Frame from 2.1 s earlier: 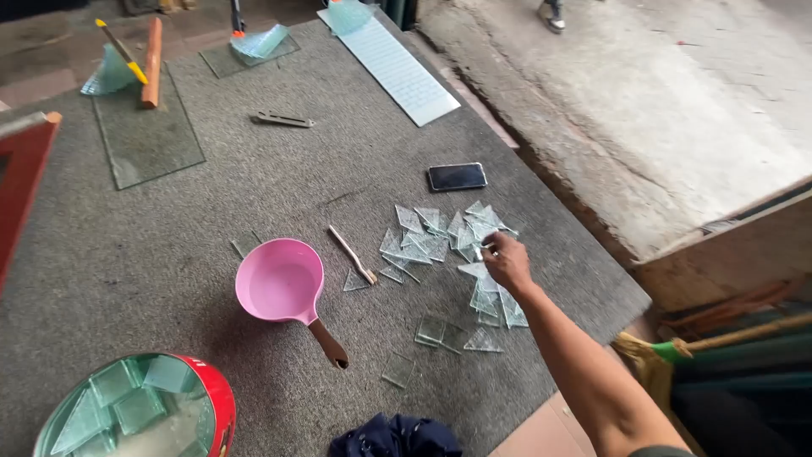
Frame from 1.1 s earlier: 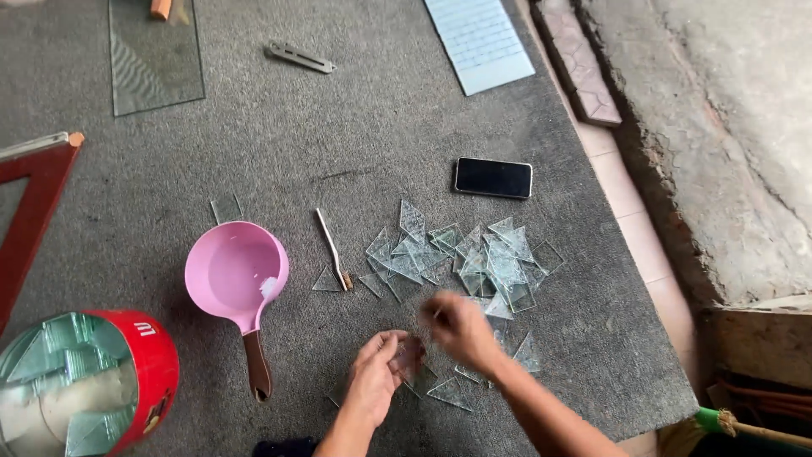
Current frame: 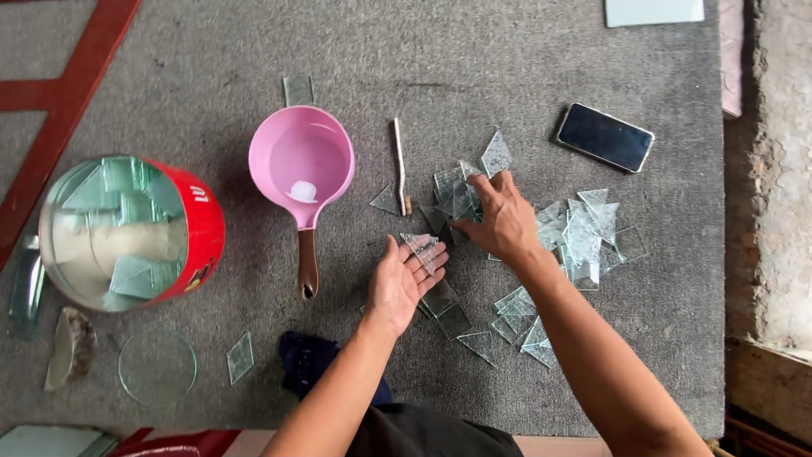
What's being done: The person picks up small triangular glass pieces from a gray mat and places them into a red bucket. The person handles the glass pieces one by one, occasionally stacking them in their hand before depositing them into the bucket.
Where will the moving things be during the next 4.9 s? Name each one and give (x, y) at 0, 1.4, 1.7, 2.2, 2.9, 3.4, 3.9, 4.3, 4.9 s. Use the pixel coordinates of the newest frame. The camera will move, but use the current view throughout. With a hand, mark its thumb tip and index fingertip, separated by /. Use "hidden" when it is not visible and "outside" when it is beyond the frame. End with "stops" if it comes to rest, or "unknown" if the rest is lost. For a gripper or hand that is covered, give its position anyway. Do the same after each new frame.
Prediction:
stack of triangular glass pieces: (421, 249) (412, 253) (411, 254) (412, 271) (393, 274) (383, 280) (385, 309) (361, 371) (206, 405)
left hand: (384, 235)/(427, 235) (409, 253)/(412, 251) (404, 253)/(408, 250) (415, 260)/(419, 260) (355, 248)/(397, 246) (335, 256)/(385, 253) (357, 277)/(391, 279) (356, 340)/(369, 336) (204, 365)/(236, 375)
right hand: (459, 228)/(470, 182) (460, 230)/(460, 203) (445, 240)/(466, 226) (456, 230)/(447, 228) (449, 215)/(443, 188) (422, 233)/(427, 229) (398, 320)/(382, 284) (360, 402)/(354, 365) (201, 442)/(193, 384)

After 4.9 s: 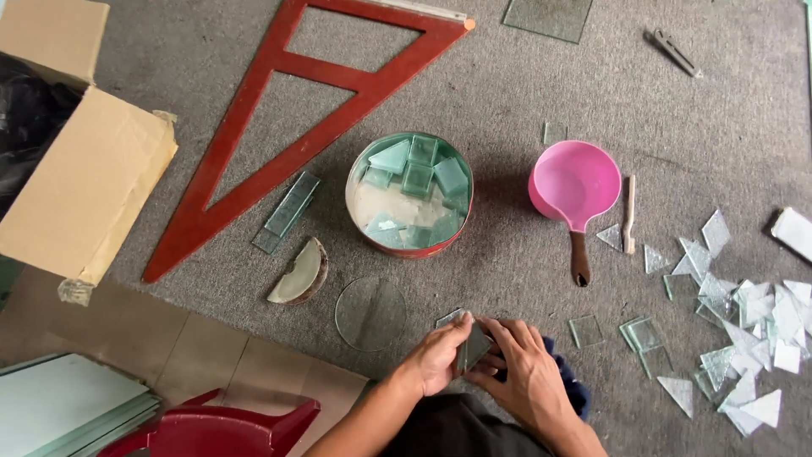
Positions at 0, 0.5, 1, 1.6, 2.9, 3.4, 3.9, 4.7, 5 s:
stack of triangular glass pieces: (472, 345) (431, 328) (428, 310) (394, 181) (388, 220) hidden hidden hidden hidden
left hand: (471, 311)/(494, 329) (440, 336)/(451, 309) (424, 337)/(436, 307) (392, 198)/(397, 188) (360, 223)/(367, 229) (390, 226)/(395, 204) (483, 375)/(490, 361) (691, 364)/(689, 362) (741, 371)/(713, 362)
right hand: (467, 376)/(481, 319) (417, 362)/(437, 300) (430, 323)/(434, 297) (391, 193)/(401, 183) (400, 209)/(396, 203) (530, 325)/(527, 322) (797, 354)/(790, 347) outside (768, 401)/(763, 407)

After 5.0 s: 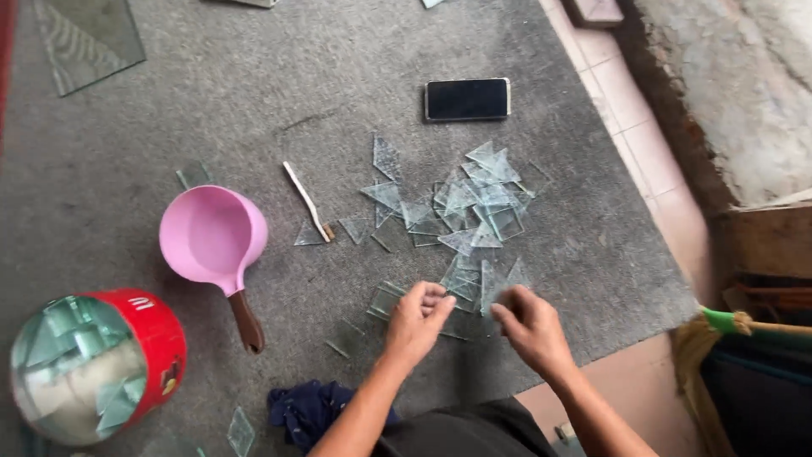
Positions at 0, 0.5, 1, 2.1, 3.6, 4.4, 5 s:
stack of diamond-shaped glass pieces: hidden (355, 334) (333, 368) (339, 385) (350, 391) (365, 405) (356, 399)
left hand: (453, 302)/(444, 297) (352, 320)/(357, 317) (318, 352)/(328, 352) (342, 357)/(337, 363) (340, 372)/(349, 357) (359, 385)/(362, 376) (358, 390)/(355, 370)
right hand: (488, 310)/(493, 313) (389, 201)/(393, 182) (375, 174)/(396, 159) (477, 241)/(478, 241) (501, 312)/(506, 295) (484, 222)/(495, 199) (437, 275)/(438, 250)

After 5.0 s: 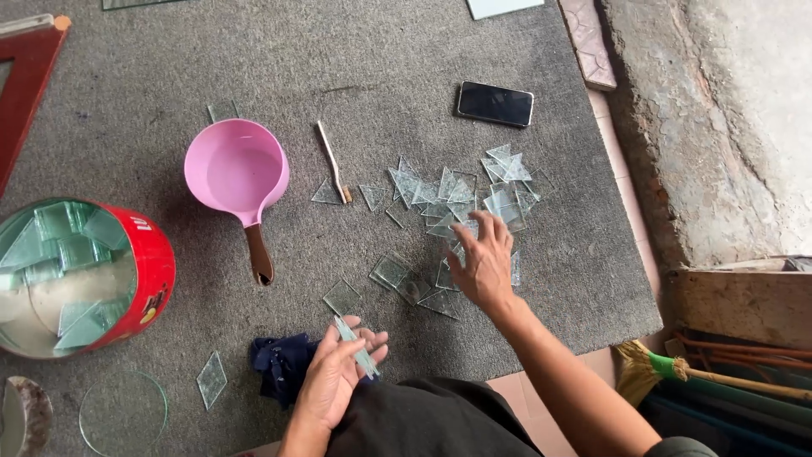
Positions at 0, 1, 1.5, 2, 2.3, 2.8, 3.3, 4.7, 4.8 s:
stack of diamond-shaped glass pieces: (355, 347) (214, 404) (128, 275) hidden hidden hidden hidden hidden hidden
left hand: (360, 338)/(358, 321) (186, 406)/(200, 379) (110, 275)/(122, 256) (130, 282)/(133, 288) (94, 288)/(82, 274) (352, 325)/(357, 307) (454, 276)/(440, 258) (447, 275)/(442, 271) (439, 286)/(438, 288)
right hand: (446, 248)/(452, 226) (233, 400)/(238, 396) (217, 387)/(221, 386) (230, 370)/(238, 369) (352, 348)/(357, 336) (481, 283)/(490, 266) (473, 275)/(484, 263) (493, 295)/(498, 298) (466, 298)/(470, 299)

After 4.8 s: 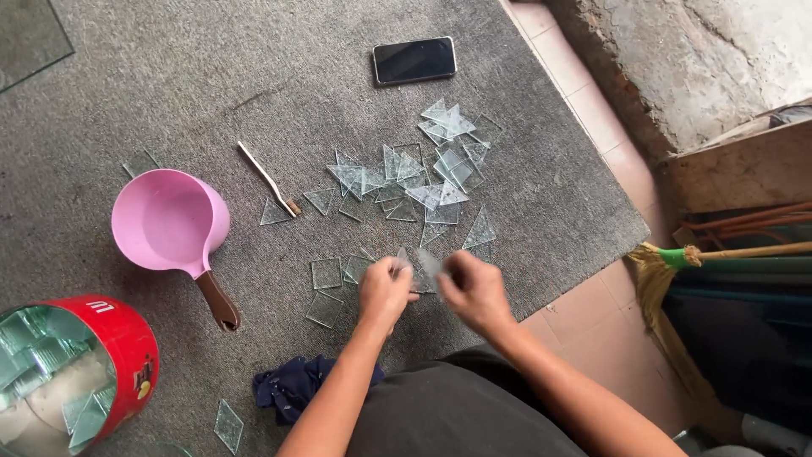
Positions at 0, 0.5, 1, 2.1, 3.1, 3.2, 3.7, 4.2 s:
stack of triangular glass pieces: (403, 267) (399, 312) (385, 313) (390, 308) (208, 455) outside (31, 421) (66, 400)
left hand: (410, 272)/(412, 273) (399, 296)/(404, 297) (383, 312)/(381, 306) (374, 327)/(362, 307) outside/(184, 440) outside/(152, 451) (12, 450)/(25, 426) (27, 427)/(51, 404)
right hand: (439, 275)/(444, 275) (395, 344)/(401, 325) (470, 242)/(498, 229) (403, 318)/(397, 300) (222, 445)/(223, 436) (182, 456)/(183, 444) (50, 421)/(55, 402) (94, 395)/(87, 387)

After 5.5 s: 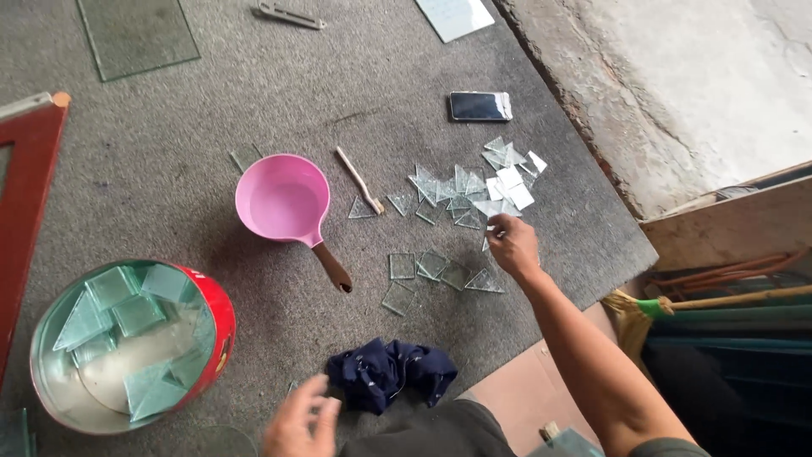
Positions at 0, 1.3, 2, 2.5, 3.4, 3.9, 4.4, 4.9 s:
stack of triangular glass pieces: hidden (427, 284) (424, 329) (438, 322) (432, 301) (442, 306) (443, 312) (436, 313)
left hand: (332, 401)/(324, 376) (417, 282)/(417, 284) (422, 304)/(420, 294) (436, 297)/(436, 287) (384, 285)/(427, 276) (405, 280)/(446, 283) (448, 302)/(443, 287) (417, 285)/(436, 291)
right hand: (485, 229)/(487, 226) (430, 283)/(436, 277) (461, 207)/(457, 187) (463, 197)/(472, 199) (471, 267)/(469, 259) (465, 289)/(469, 296) (504, 269)/(499, 261) (523, 261)/(536, 251)

